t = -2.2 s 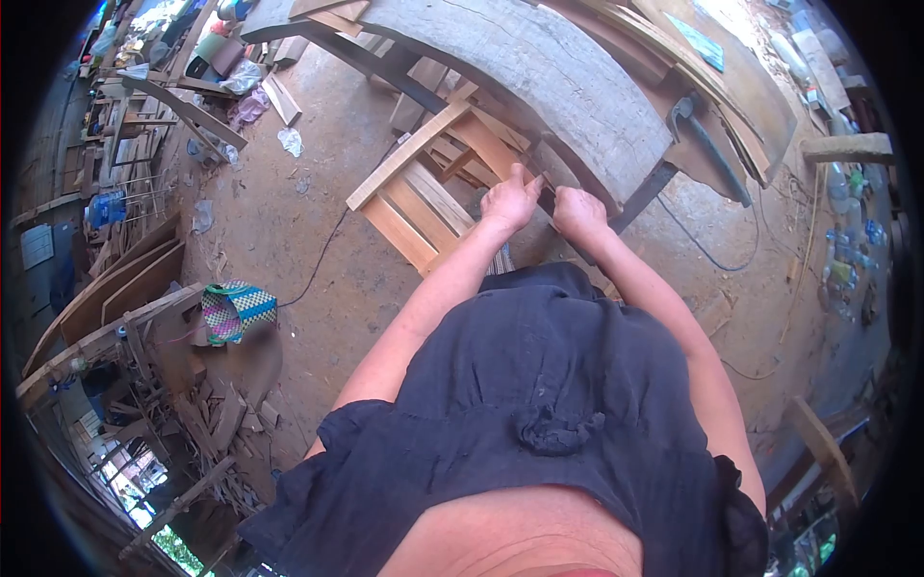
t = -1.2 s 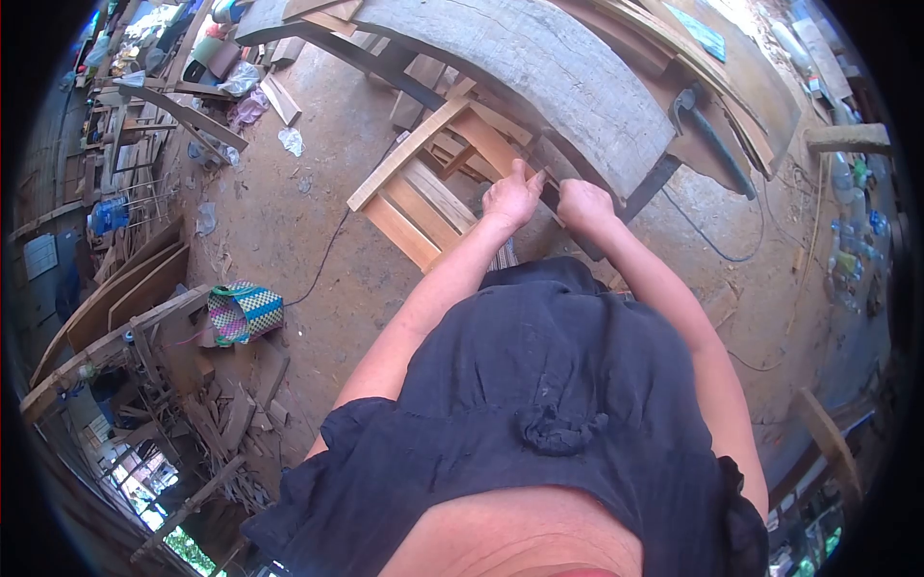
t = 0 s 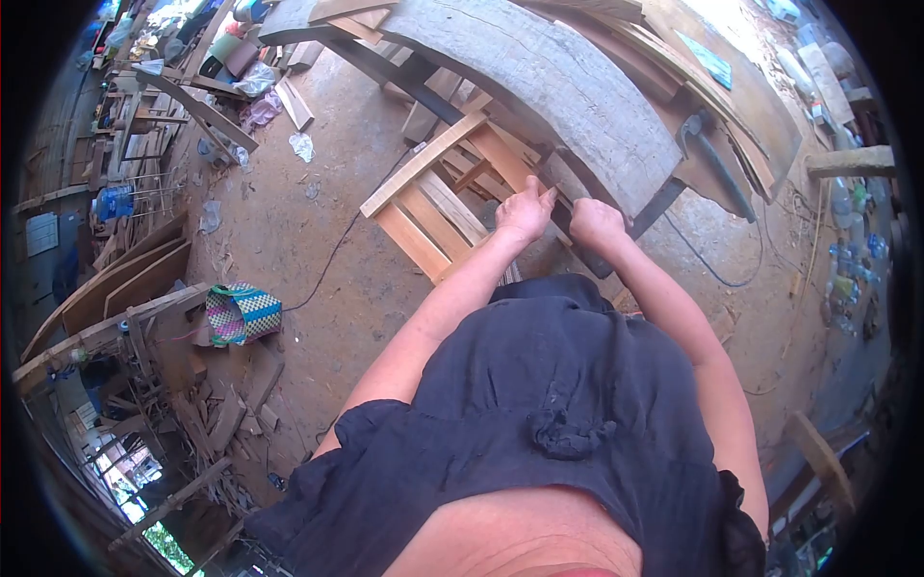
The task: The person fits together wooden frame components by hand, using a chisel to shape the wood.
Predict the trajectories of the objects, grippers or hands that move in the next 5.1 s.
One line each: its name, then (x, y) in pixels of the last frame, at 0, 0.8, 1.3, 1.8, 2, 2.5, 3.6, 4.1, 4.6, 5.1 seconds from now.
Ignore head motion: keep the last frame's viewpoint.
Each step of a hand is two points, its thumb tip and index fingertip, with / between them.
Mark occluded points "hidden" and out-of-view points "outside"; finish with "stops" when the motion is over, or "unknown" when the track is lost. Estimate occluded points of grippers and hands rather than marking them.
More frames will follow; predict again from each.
small slatted wooden stool frame: (453, 199) (452, 198) (450, 196) (453, 201) (452, 201) (440, 183) (353, 214) (353, 214) (353, 214) (450, 184)
left hand: (553, 193)/(531, 190) (553, 190)/(530, 188) (552, 191)/(531, 188) (557, 192)/(530, 188) (556, 196)/(529, 188) (546, 205)/(528, 194) (225, 500)/(296, 517) (205, 521)/(295, 545) (203, 525)/(295, 545) (534, 204)/(515, 183)
right hand: (581, 217)/(581, 219) (579, 217)/(579, 219) (566, 204)/(567, 207) (564, 208)/(569, 208) (562, 209)/(570, 208) (563, 212)/(569, 212) (569, 213)/(568, 213) stops

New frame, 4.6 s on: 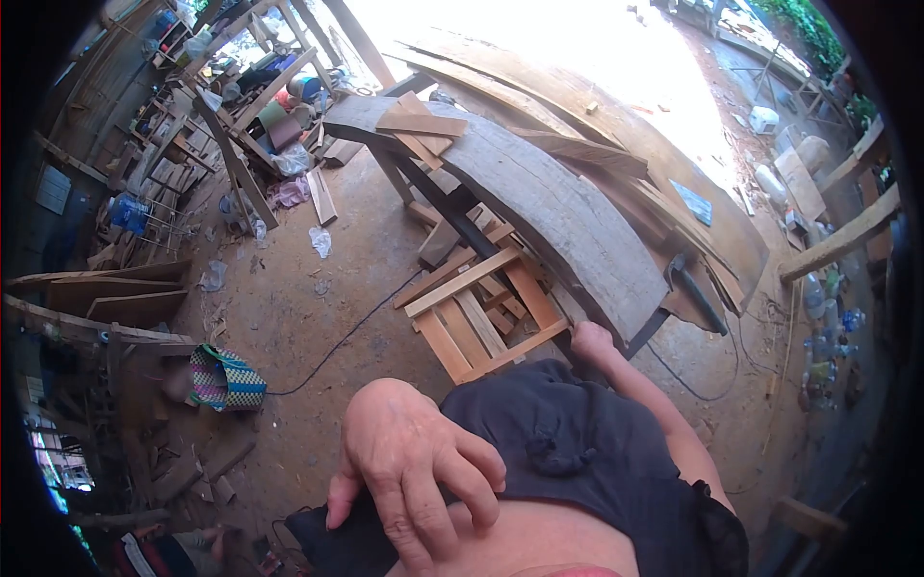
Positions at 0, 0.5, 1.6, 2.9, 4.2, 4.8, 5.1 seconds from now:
long thin dark metal blade: hidden (570, 320) (571, 324) (571, 318) (569, 325) (567, 326) (574, 339)
left hand: (340, 532)/(426, 552) (555, 328)/(540, 312) (561, 333)/(550, 311) (561, 326)/(554, 305) (557, 333)/(550, 309) stops
right hand: (578, 337)/(578, 339) (579, 337)/(578, 337) (573, 332)/(579, 338) (579, 332)/(579, 333) (579, 342)/(580, 343) (574, 343)/(576, 343) (586, 359)/(589, 364)

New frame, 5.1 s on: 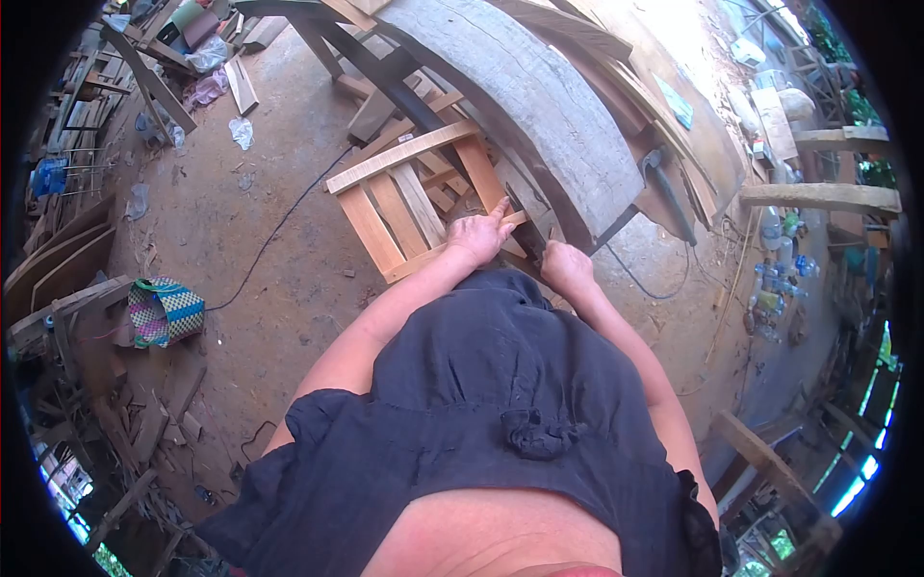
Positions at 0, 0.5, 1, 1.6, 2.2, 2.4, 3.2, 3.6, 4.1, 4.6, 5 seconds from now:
small slatted wooden stool frame: (423, 203) (425, 199) (426, 198) (426, 196) (427, 198) (426, 199) (425, 197) (417, 190) (386, 182) (365, 218) (341, 200)
long thin dark metal blade: (534, 231) (526, 212) (527, 210) (527, 211) (530, 214) (527, 211) (578, 189) (604, 179) stops
left hand: (511, 227)/(504, 199) (512, 222)/(504, 194) (514, 219)/(506, 192) (514, 220)/(506, 193) (513, 222)/(507, 195) (514, 219)/(506, 191) (512, 222)/(504, 191) (493, 224)/(490, 193) (444, 220)/(447, 190) (325, 181)/(341, 194) (299, 152)/(319, 169)
right hand: (548, 255)/(552, 260) (535, 230)/(535, 234) (538, 225)/(537, 227) (538, 230)/(539, 233) (541, 235)/(541, 237) (538, 230)/(539, 231) (532, 195)/(539, 197) (599, 177)/(597, 193) stops

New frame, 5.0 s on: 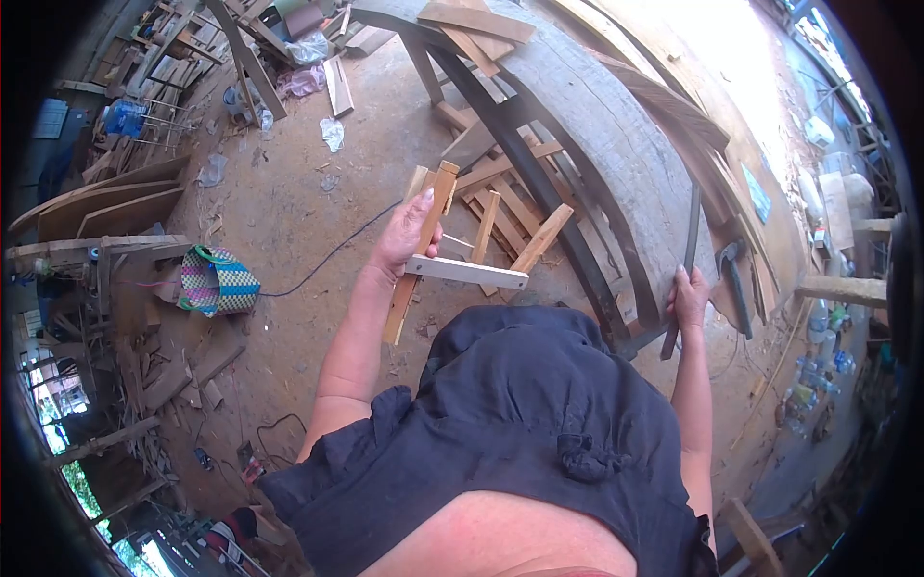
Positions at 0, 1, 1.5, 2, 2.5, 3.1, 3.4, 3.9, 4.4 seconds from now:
small slatted wooden stool frame: (459, 248) (556, 247) (649, 252) (669, 231) (665, 275) (653, 296) (644, 294) (614, 277) (465, 231)
left hand: (428, 191)/(441, 210) (590, 168)/(589, 147) (725, 213)/(709, 188) (735, 196)/(718, 182) (697, 176)/(701, 143) (688, 217)/(692, 188) (679, 214)/(677, 196) (642, 200)/(642, 181) (502, 203)/(493, 183)

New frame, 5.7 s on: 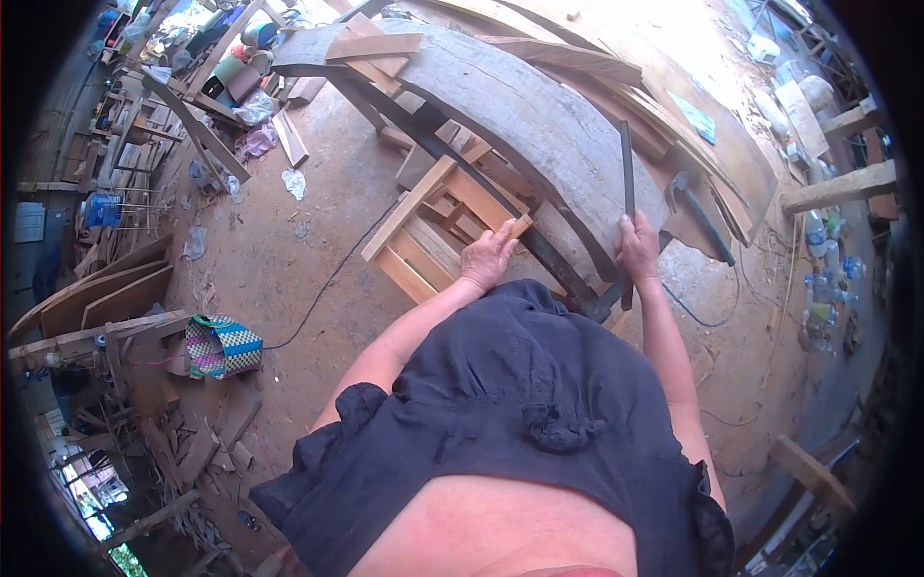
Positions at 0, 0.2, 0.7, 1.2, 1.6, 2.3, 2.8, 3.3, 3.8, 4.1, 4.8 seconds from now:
long thin dark metal blade: (630, 211) (629, 209) (617, 213) (597, 220) (607, 217) (573, 236) (547, 242) (545, 245) (543, 244) (535, 231) (534, 228)
right hand: (624, 216)/(624, 229) (624, 216)/(624, 229) (616, 222)/(619, 224) (599, 235)/(602, 235) (605, 223)/(603, 234) (576, 249)/(584, 250) (557, 264)/(567, 267) (558, 268)/(565, 269) (559, 270)/(563, 269) (549, 255)/(552, 252) (549, 255)/(551, 251)

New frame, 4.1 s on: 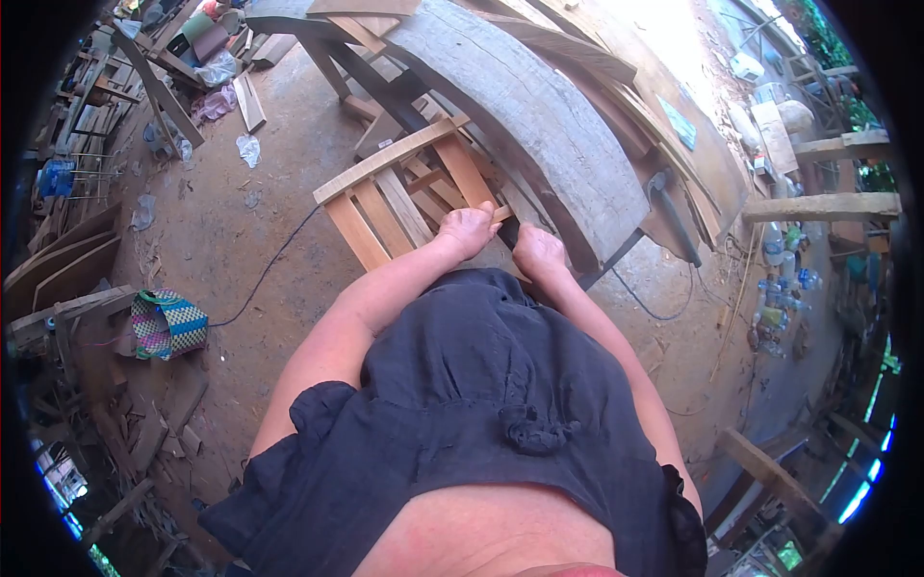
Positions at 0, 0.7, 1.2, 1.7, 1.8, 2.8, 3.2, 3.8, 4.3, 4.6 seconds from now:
right hand: (525, 242)/(528, 238) (525, 241)/(527, 238) (536, 258)/(539, 256) (542, 265)/(544, 262) (541, 264)/(542, 260) (541, 268)/(542, 264) (529, 240)/(529, 236) (538, 255)/(537, 252) (527, 242)/(526, 236) (519, 227)/(518, 223)

